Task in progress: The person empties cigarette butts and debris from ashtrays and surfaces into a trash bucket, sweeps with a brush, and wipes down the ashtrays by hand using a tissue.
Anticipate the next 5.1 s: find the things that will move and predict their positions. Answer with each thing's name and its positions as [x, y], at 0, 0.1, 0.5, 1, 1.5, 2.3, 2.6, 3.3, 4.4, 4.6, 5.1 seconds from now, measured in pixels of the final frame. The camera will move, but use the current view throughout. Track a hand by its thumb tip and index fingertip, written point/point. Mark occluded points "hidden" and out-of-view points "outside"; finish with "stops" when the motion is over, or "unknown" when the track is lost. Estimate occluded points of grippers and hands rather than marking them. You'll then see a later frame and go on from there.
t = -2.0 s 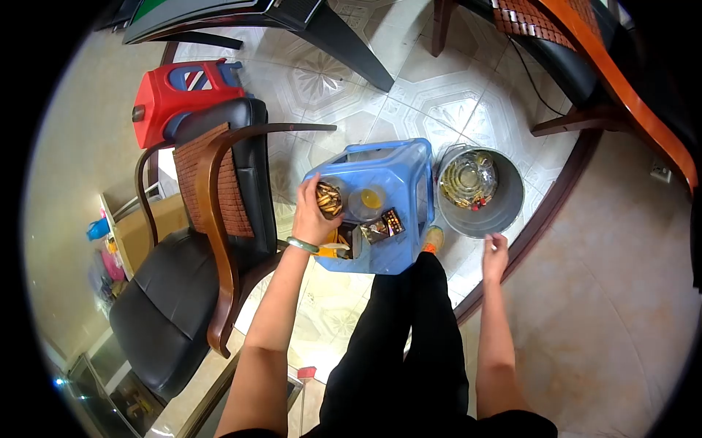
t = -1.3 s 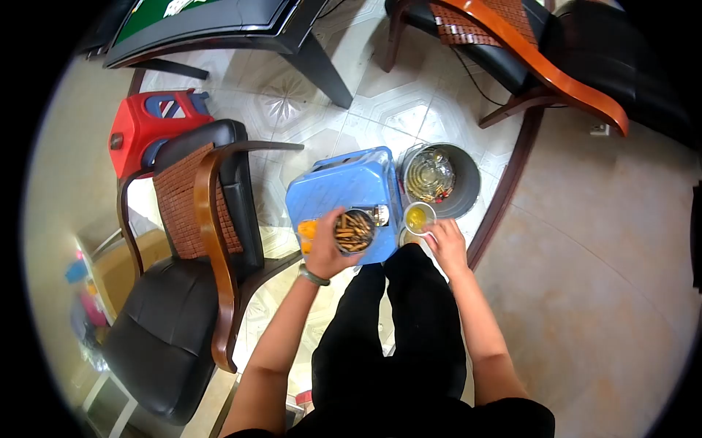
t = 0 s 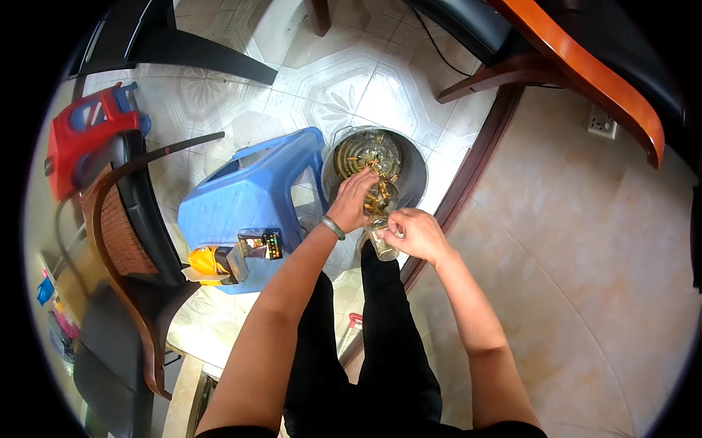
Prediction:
round steel ashtray: [378, 197] [379, 198] [368, 189] [380, 189] [376, 192] [368, 208] [368, 229] [275, 328] [195, 383] [210, 401] [229, 407]
clear plastic cup: [383, 239] [379, 242] [394, 241] [401, 251] [410, 238] hidden hidden hidden hidden hidden hidden
cream paper tissue: [206, 275] [206, 275] [206, 275] [206, 275] [206, 275] [206, 275] [206, 275] [212, 270] [256, 355] [283, 375] [328, 358]
left hand: [375, 216]/[377, 179] [377, 218]/[377, 180] [377, 211]/[360, 179] [375, 173]/[375, 191] [384, 208]/[360, 178] [351, 193]/[370, 206] [361, 222]/[368, 228] [281, 339]/[270, 310] [180, 388]/[190, 352] [184, 393]/[201, 370] [202, 407]/[210, 370]
right hand: [384, 235]/[399, 231] [381, 232]/[396, 231] [402, 225]/[401, 234] [412, 233]/[412, 247] [426, 228]/[426, 239] [393, 213]/[396, 207] [403, 223]/[402, 220] [205, 282]/[202, 274] [207, 408]/[213, 403] [219, 417]/[216, 411] [255, 412]/[251, 405]

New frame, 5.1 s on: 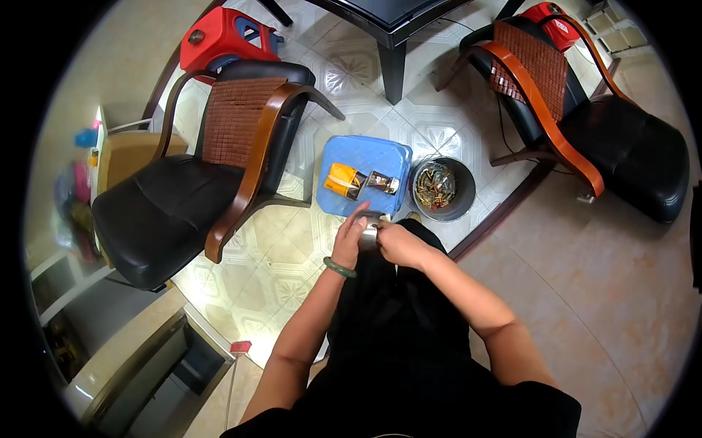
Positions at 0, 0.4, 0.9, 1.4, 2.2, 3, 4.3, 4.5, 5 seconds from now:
round steel ashtray: [370, 231] [357, 221] [350, 224] [382, 226] [364, 233] [346, 231] [333, 176] stops
cream paper tissue: [396, 268] [400, 274] [401, 275] [402, 271] [454, 187] stops
black armchair with wooden arms and woven mat: [214, 164] [214, 164] [214, 164] [214, 164] [214, 164] [214, 164] [214, 164] [219, 166] [192, 163]
left hand: [360, 217]/[370, 205] [343, 207]/[365, 192] [341, 204]/[369, 197] [383, 221]/[388, 191] [348, 215]/[368, 210] [331, 219]/[342, 214] [248, 196]/[234, 183] [245, 193]/[239, 176] [202, 203]/[198, 186]
right hand: [382, 244]/[376, 242] [366, 222]/[359, 216] [369, 227]/[364, 221] [392, 240]/[382, 235] [413, 199]/[410, 194] [374, 182]/[377, 172] [365, 188]/[373, 177] [350, 148]/[359, 136] [227, 148]/[243, 130]

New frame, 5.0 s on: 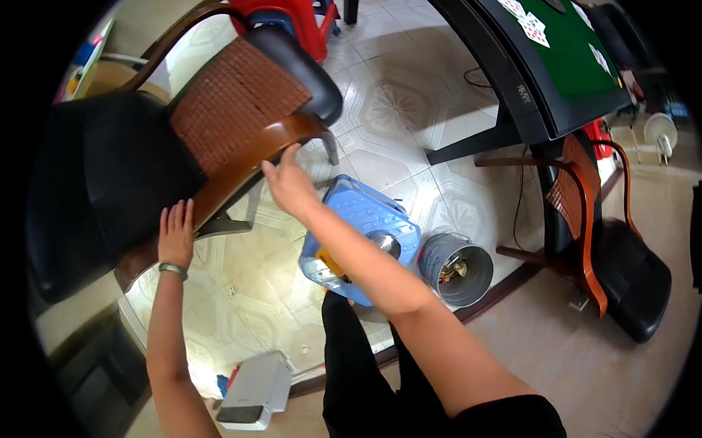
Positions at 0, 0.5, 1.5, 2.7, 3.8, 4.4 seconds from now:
black armchair with wooden arms and woven mat: [181, 148] [154, 96] [154, 96] hidden hidden hidden
red-suit playing card: hidden hidden hidden [649, 158] [605, 140] [624, 88]
left hand: [187, 227]/[187, 198] [205, 192]/[187, 169] [297, 300]/[287, 278] [616, 116]/[625, 115] [614, 107]/[615, 111] [613, 106]/[614, 111]
right hand: [266, 164]/[297, 142] [410, 218]/[420, 210] [551, 272]/[553, 269] [598, 233]/[592, 242] [602, 151]/[602, 142] [638, 106]/[634, 102]

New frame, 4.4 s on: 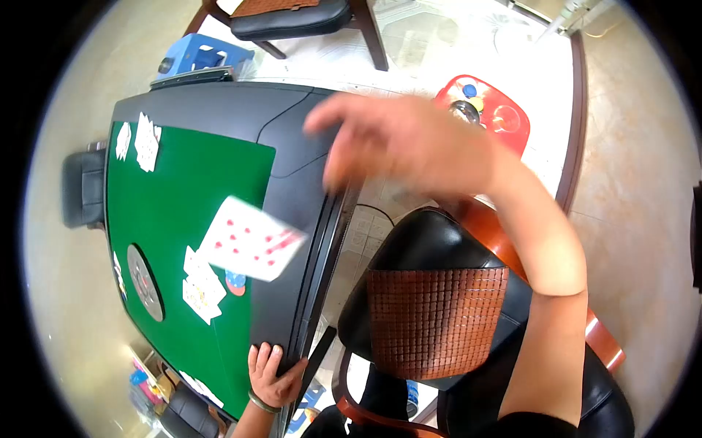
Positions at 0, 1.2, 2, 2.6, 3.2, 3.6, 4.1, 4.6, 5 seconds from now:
red-suit playing card: [251, 239] [230, 277] [230, 277] [230, 277] [230, 277] [230, 277] [230, 277] [230, 277] hidden
bunch of poker chips: [472, 96] [472, 87] [471, 85] [336, 33] [218, 264] [218, 264] [218, 264] [218, 264] hidden
round steel ashtray: [464, 113] [464, 113] [464, 113] [464, 113] [464, 113] [482, 152] [438, 148] [328, 421] outside
left hand: [288, 373]/[303, 364] [288, 376]/[298, 368] [297, 380]/[299, 369] [291, 373]/[302, 363] [289, 372]/[301, 362] [288, 372]/[300, 364] [286, 374]/[294, 365] [271, 409]/[277, 408] outside
right hand: [350, 165]/[345, 127] [470, 97]/[479, 85] [468, 89]/[471, 77] [307, 43]/[300, 34] [500, 132]/[508, 130] [482, 123]/[491, 127] [477, 142]/[489, 147] [355, 421]/[364, 418] outside

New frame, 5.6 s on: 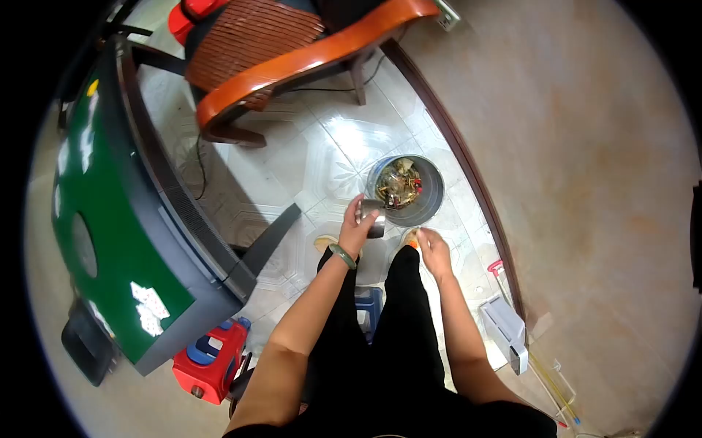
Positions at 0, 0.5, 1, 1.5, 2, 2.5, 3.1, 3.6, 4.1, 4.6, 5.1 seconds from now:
cream paper tissue: [404, 166] [404, 166] [404, 166] [417, 166] [409, 182] hidden hidden [397, 193] [400, 190] [399, 197] [398, 204]
round steel ashtray: [371, 218] [404, 200] [399, 195] [394, 192] [393, 192] [395, 202] [390, 199] [387, 190] [390, 190] stops
left hand: [377, 214]/[367, 196] [414, 209]/[418, 188] [409, 180]/[406, 178] [394, 173]/[404, 173] [402, 176]/[405, 173] [406, 186]/[407, 183] [407, 180]/[414, 188] [404, 171]/[410, 179] [407, 171]/[411, 178] [411, 174]/[411, 172] [413, 178]/[416, 171]
right hand: [419, 235]/[420, 234] [445, 260]/[444, 262] [420, 184]/[418, 185] [427, 174]/[422, 172] [420, 183]/[411, 183] [414, 190]/[406, 190] [404, 201]/[399, 200] [410, 190]/[407, 184] [415, 193]/[410, 189] [409, 193]/[406, 190] [405, 199]/[402, 195]

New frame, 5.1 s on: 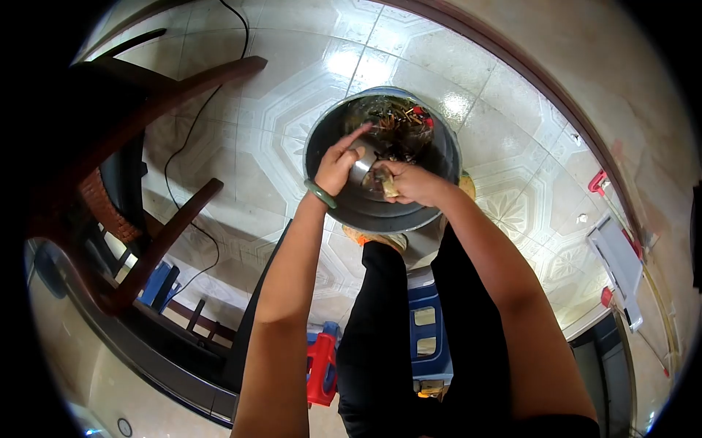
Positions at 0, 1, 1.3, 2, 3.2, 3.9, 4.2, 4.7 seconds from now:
cream paper tissue: [387, 184] [412, 145] [412, 145] [412, 145] hidden hidden hidden hidden
round steel ashtray: [367, 168] [396, 164] [403, 169] [423, 238] [561, 272] [562, 248] [566, 244] [559, 238]
crumpled white tissue: [582, 219] [582, 219] [582, 219] [582, 219] [583, 213] [604, 195] hidden hidden
left hand: [361, 152]/[368, 126] [405, 164]/[401, 135] [407, 185]/[411, 158] [412, 212]/[426, 212] [570, 262]/[555, 256] [567, 237]/[557, 232] [571, 239]/[561, 226] [560, 231]/[554, 219]
right hand: [380, 186]/[371, 183] [434, 212]/[425, 202] [433, 224]/[427, 218] [528, 285]/[523, 279] [581, 211]/[586, 210] [604, 194]/[602, 193] [569, 247]/[571, 243] [568, 245]/[565, 240]

